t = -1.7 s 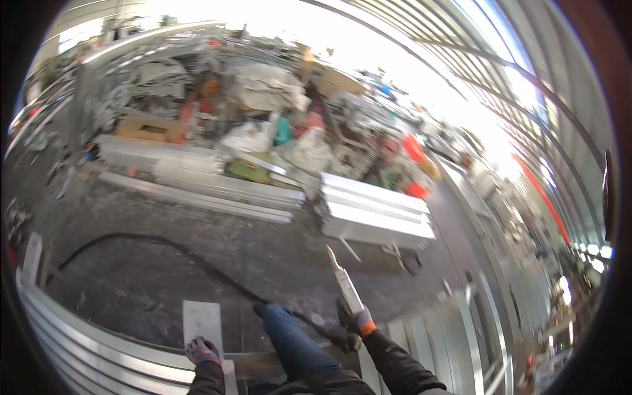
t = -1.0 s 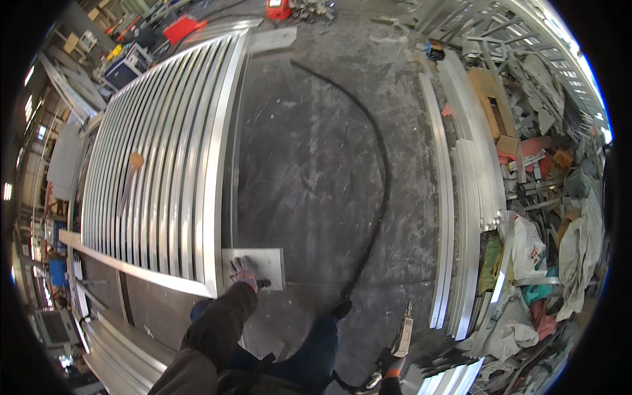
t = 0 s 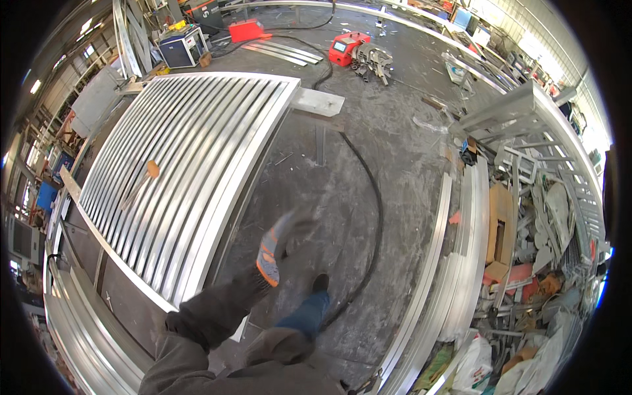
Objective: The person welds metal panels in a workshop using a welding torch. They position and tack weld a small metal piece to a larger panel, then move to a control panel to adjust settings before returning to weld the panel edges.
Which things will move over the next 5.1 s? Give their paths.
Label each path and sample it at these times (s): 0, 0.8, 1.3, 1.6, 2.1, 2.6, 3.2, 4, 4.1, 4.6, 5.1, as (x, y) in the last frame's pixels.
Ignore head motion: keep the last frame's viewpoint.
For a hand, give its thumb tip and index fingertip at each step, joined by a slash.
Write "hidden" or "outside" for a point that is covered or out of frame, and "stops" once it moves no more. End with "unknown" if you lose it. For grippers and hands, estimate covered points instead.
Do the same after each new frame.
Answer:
silver handheld welding torch: hidden hidden hidden hidden hidden (310, 74) (258, 61) (213, 33) (202, 27) (178, 47) (179, 51)
left hand: (302, 254)/(301, 227) outside outside outside (296, 91)/(296, 95) (258, 95)/(260, 98) outside (170, 9)/(163, 6) (179, 20)/(173, 19) (187, 42)/(188, 44) (189, 45)/(189, 46)
right hand: (365, 367)/(362, 369) (389, 114)/(391, 119) (337, 87)/(339, 91) (317, 80)/(319, 85) (324, 76)/(327, 79) (314, 79)/(317, 80) (259, 66)/(261, 67) (212, 37)/(213, 37) (199, 32)/(201, 32) (205, 34)/(203, 35) (205, 36)/(205, 37)

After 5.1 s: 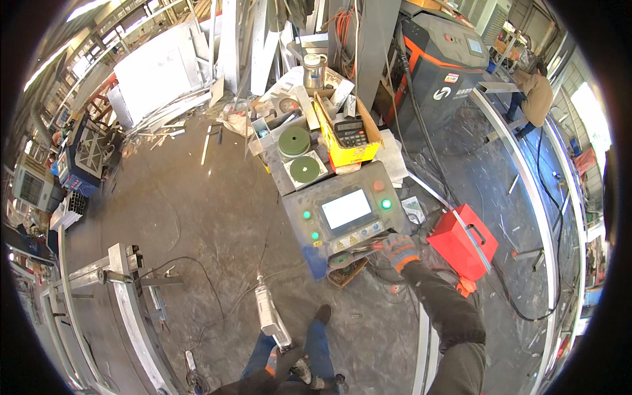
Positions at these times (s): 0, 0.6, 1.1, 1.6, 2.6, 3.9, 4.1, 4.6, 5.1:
silver handheld welding torch: (270, 314) (322, 332) (302, 385) (281, 391) (281, 387) outside outside outside (282, 386)
red-handled pliers: (370, 246) outside outside outside outside outside outside outside outside
left hand: (301, 350)/(300, 350) (294, 358)/(307, 344) outside outside (249, 391)/(247, 391) outside outside (264, 391)/outside (268, 383)/(263, 393)
right hand: (388, 249)/(387, 244) outside outside outside outside outside outside outside outside

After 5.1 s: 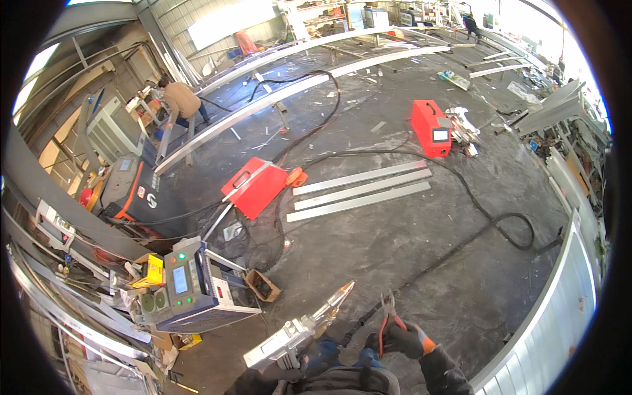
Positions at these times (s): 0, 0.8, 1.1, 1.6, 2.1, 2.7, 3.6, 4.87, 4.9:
silver handheld welding torch: (293, 336) (373, 315) (448, 314) outside outside outside outside outside outside
red-handled pliers: (390, 318) (422, 329) (472, 371) outside outside outside outside outside outside
left hand: (292, 348)/(305, 353) (367, 354)/(374, 331) (420, 353)/(416, 337) outside outside outside outside/(427, 394) outside outside
right hand: (393, 330)/(385, 328) (418, 344)/(415, 331) (454, 379)/(450, 375) outside outside outside outside outside outside

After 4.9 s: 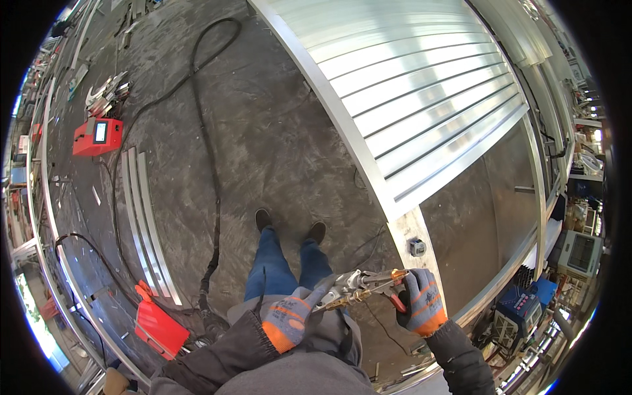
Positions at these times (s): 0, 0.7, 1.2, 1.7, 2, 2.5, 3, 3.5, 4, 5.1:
silver handheld welding torch: (348, 288) (359, 310) (353, 295) (355, 295) (356, 303) (355, 298) (350, 294) (347, 295) (353, 310) (346, 294)
red-handled pliers: (388, 290) (401, 302) (399, 282) (397, 289) (393, 293) (393, 288) (392, 291) (384, 297) (390, 302) (381, 297)
left hand: (316, 314)/(328, 282) (316, 328)/(339, 297) (334, 307)/(343, 290) (358, 301)/(370, 280) (359, 309)/(369, 290) (351, 304)/(363, 286) (360, 299)/(371, 286) (361, 294)/(361, 289) (364, 316)/(368, 306) (354, 298)/(353, 288)
right hand: (401, 301)/(402, 277) (411, 304)/(411, 283) (402, 287)/(401, 267) (399, 294)/(398, 274) (392, 297)/(387, 274) (390, 294)/(387, 270) (392, 295)/(390, 276) (387, 303)/(388, 284) (391, 304)/(387, 280) (383, 307)/(389, 277)

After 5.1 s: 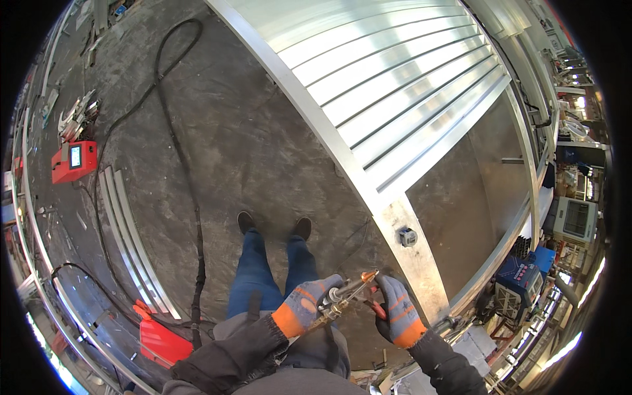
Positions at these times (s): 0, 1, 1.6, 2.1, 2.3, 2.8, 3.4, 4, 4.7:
silver handheld welding torch: (334, 301) (318, 301) (325, 313) (318, 304) (320, 306) (331, 326) (332, 306) (328, 300) (297, 286)
red-handled pliers: (372, 300) (367, 305) (380, 299) (364, 299) (360, 302) (378, 313) (372, 298) (369, 300) (376, 280)
left hand: (343, 306)/(342, 294) (328, 304)/(326, 295) (339, 324)/(347, 307) (325, 304)/(338, 296) (329, 309)/(340, 305) (344, 329)/(352, 323) (343, 311)/(346, 298) (339, 302)/(336, 291) (320, 295)/(317, 290)
right hand: (376, 309)/(379, 278) (375, 325)/(382, 295) (389, 309)/(390, 282) (373, 308)/(370, 275) (369, 306)/(364, 276) (385, 316)/(377, 292) (370, 303)/(363, 276) (372, 307)/(369, 276) (361, 297)/(363, 284)

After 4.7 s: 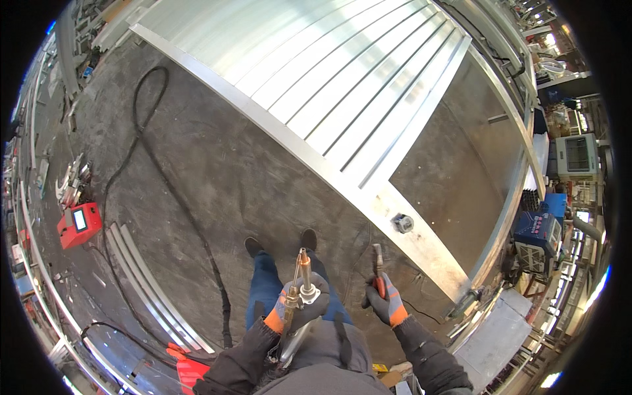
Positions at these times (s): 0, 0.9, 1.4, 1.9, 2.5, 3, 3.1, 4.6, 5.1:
silver handheld welding torch: (301, 294) (344, 313) (343, 312) (346, 315) (352, 308) (299, 261) (294, 237) hidden hidden
red-handled pliers: (379, 273) (383, 297) (386, 300) (383, 298) (391, 296) (414, 250) (416, 245) (400, 272) (400, 272)
long black torch cable: (216, 272) (216, 272) (216, 272) (216, 272) (216, 272) (216, 272) (216, 272) (221, 231) (208, 283)
left hand: (324, 299)/(321, 294) (351, 307)/(364, 300) (362, 322)/(369, 305) (355, 312)/(361, 299) (362, 312)/(366, 299) (333, 272)/(329, 260) (321, 238)/(323, 220) (219, 233)/(219, 233) (196, 287)/(194, 292)
right hand: (367, 292)/(368, 280) (392, 301)/(383, 278) (397, 307)/(389, 289) (388, 302)/(383, 273) (392, 298)/(388, 274) (405, 258)/(412, 259) (408, 253)/(416, 255) unknown

